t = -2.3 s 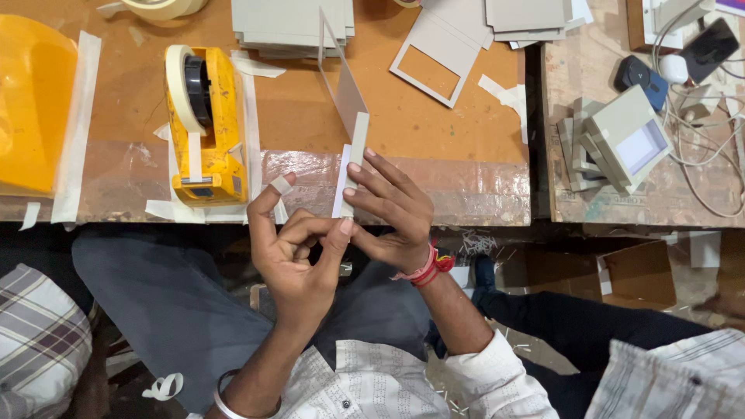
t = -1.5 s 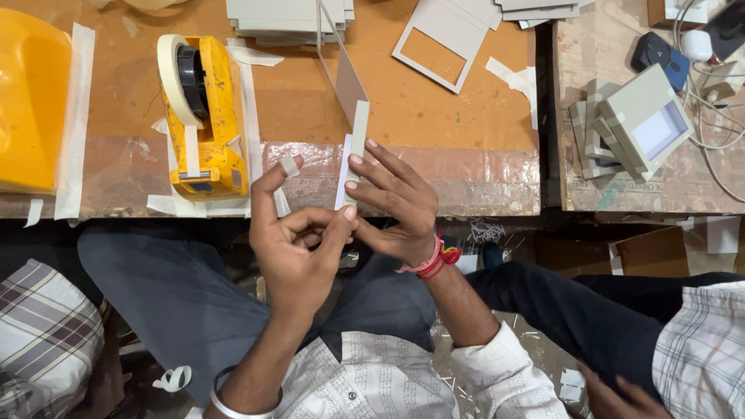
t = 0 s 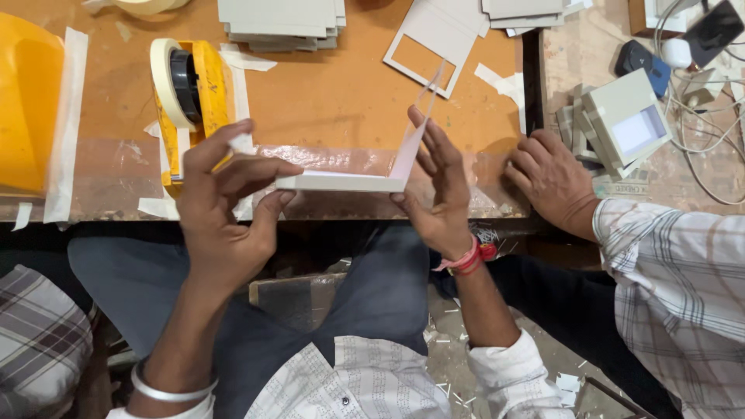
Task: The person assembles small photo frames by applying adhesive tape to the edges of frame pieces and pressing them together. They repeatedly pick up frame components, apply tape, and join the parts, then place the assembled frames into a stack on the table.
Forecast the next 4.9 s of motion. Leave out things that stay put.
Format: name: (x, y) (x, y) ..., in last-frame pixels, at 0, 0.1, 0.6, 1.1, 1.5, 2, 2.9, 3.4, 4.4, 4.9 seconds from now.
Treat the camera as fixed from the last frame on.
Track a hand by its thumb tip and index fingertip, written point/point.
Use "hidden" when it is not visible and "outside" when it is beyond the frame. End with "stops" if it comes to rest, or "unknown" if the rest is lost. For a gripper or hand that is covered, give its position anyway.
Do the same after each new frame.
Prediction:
grey cardboard frame box with window: (367, 169) (360, 150) (343, 165) (348, 171) (345, 174) stops
small piece of masking tape: (242, 142) (278, 170) (284, 151) (289, 138) (281, 139) (267, 140) (297, 194) (294, 202) (295, 200) (310, 220)
left hand: (281, 193)/(237, 136) (291, 181)/(269, 155) (327, 203)/(296, 183) (309, 190)/(277, 134) (309, 191)/(270, 138) (305, 217)/(256, 137) (322, 221)/(286, 182) (314, 220)/(280, 183) (311, 220)/(279, 183) (312, 225)/(318, 230)
right hand: (391, 190)/(430, 122) (401, 170)/(436, 113) (383, 147)/(386, 126) (380, 142)/(387, 131) (394, 155)/(378, 137) (397, 168)/(376, 154) (336, 229)/(335, 212) (337, 230)/(339, 217) (338, 227)/(336, 214) (336, 225)/(330, 210)

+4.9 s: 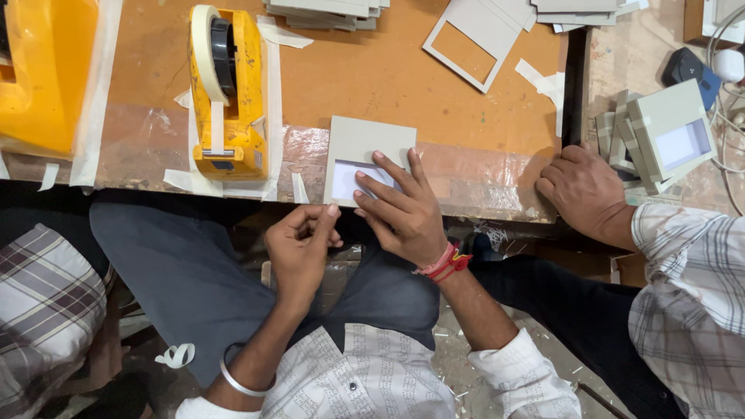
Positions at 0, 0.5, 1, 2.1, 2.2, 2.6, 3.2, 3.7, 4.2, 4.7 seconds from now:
grey cardboard frame box with window: (371, 163) (370, 164) (371, 162) (350, 198) (349, 197) (351, 201) (368, 211) (373, 148) (368, 149) (367, 151)
left hand: (333, 208)/(338, 214) (332, 208)/(338, 212) (332, 209)/(337, 216) (319, 238)/(326, 225) (344, 266)/(331, 243) (344, 251)/(335, 243) (308, 215)/(309, 209) (349, 212)/(338, 185) stops
right hand: (358, 211)/(354, 195) (357, 210)/(353, 194) (361, 211)/(357, 197) (365, 243)/(356, 232) (365, 244)/(356, 232) (365, 242)/(357, 235) (385, 279)/(394, 234) (360, 205)/(358, 181) (364, 207)/(359, 194) (365, 216)/(361, 207)

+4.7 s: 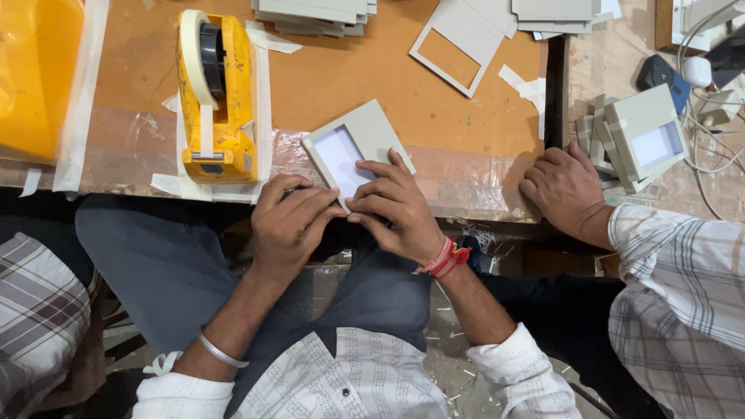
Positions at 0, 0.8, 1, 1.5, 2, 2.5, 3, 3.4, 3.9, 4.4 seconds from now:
grey cardboard frame box with window: (359, 154) (351, 153) (346, 152) (347, 152) (348, 153) (352, 156) (344, 157) (345, 160) (344, 162) (342, 175)
small piece of masking tape: hidden hidden hidden hidden (84, 78) (274, 184) (311, 189) (315, 191) (358, 228) (364, 245)
left hand: (338, 210)/(333, 191) (311, 194)/(309, 189) (159, 139)/(161, 131) (210, 172)/(206, 175) (191, 136)/(92, 94) (321, 213)/(273, 181) (351, 211)/(317, 189) (355, 210)/(321, 192) (350, 215)/(347, 212) (357, 232)/(358, 230)
right hand: (358, 218)/(353, 209) (368, 211)/(366, 202) (368, 214)/(364, 203) (366, 211)/(362, 202) (367, 212)/(363, 201) (368, 212)/(367, 203) (371, 214)/(371, 208) (371, 216)/(372, 208) (375, 217)/(373, 211) (372, 225)/(371, 222)

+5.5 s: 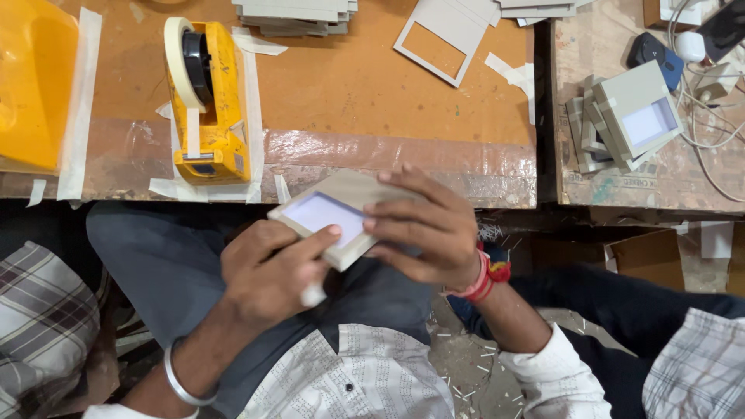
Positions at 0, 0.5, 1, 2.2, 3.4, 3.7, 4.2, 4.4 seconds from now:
grey cardboard frame box with window: (347, 215) (346, 180) (348, 163) (347, 161) (346, 165) (344, 164) (342, 170) (341, 172)
small piece of masking tape: (312, 296) (263, 166) (313, 167) (343, 223) (347, 209) (346, 204) hidden hidden
left hand: (329, 251)/(319, 254) (323, 210)/(260, 156) (328, 200)/(312, 162) (346, 230)/(349, 221) (346, 212)/(351, 217) (346, 210)/(345, 223) (341, 210)/(318, 224) (345, 222)/(338, 215)
right hand: (373, 247)/(373, 224) (361, 206)/(369, 185) (359, 225)/(356, 203) (355, 210)/(359, 206) (364, 214)/(363, 212) (368, 215)/(363, 214) stops

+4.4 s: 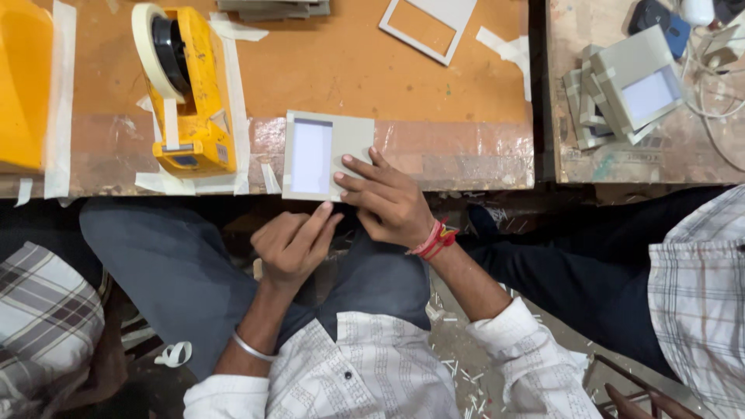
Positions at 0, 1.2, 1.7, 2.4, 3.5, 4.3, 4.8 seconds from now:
grey cardboard frame box with window: (328, 157) (318, 160) (334, 142) (323, 138) (333, 134) stops
left hand: (335, 209)/(326, 202) (315, 215)/(272, 186) (317, 239)/(294, 211) (311, 251)/(311, 242) (164, 107)/(154, 114) (164, 93)/(169, 94) (176, 157)/(172, 153)
right hand: (363, 200)/(349, 198) (322, 225)/(315, 191) (332, 205)/(330, 180) (342, 187)/(350, 182) (344, 177)/(340, 173) stops

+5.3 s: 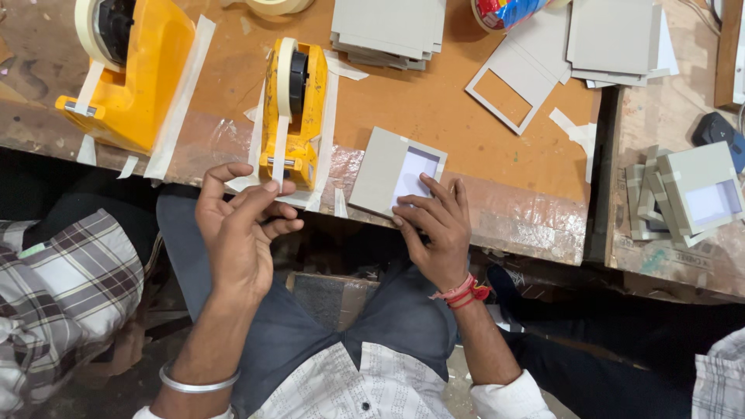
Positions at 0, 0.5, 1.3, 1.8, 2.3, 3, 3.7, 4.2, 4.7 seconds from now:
grey cardboard frame box with window: (397, 176) (396, 178) (389, 184) (392, 185) (396, 211) (393, 229) (406, 193) stops
small piece of masking tape: hidden (205, 144) (365, 217) (365, 215) hidden hidden hidden hidden hidden
left hand: (270, 186)/(251, 170) (239, 178)/(180, 162) (364, 223)/(349, 232) (367, 223)/(354, 214) (381, 250)/(373, 235) (392, 277)/(377, 251) (373, 233)/(371, 219) (372, 231)/(377, 222) (378, 234)/(377, 223)
right hand: (399, 216)/(398, 211) (398, 219)/(397, 214) (391, 230)/(394, 222) (392, 235)/(392, 225) (408, 246)/(405, 239) (414, 260)/(411, 249) (396, 240)/(409, 185) (399, 240)/(412, 178) (397, 242)/(406, 181)

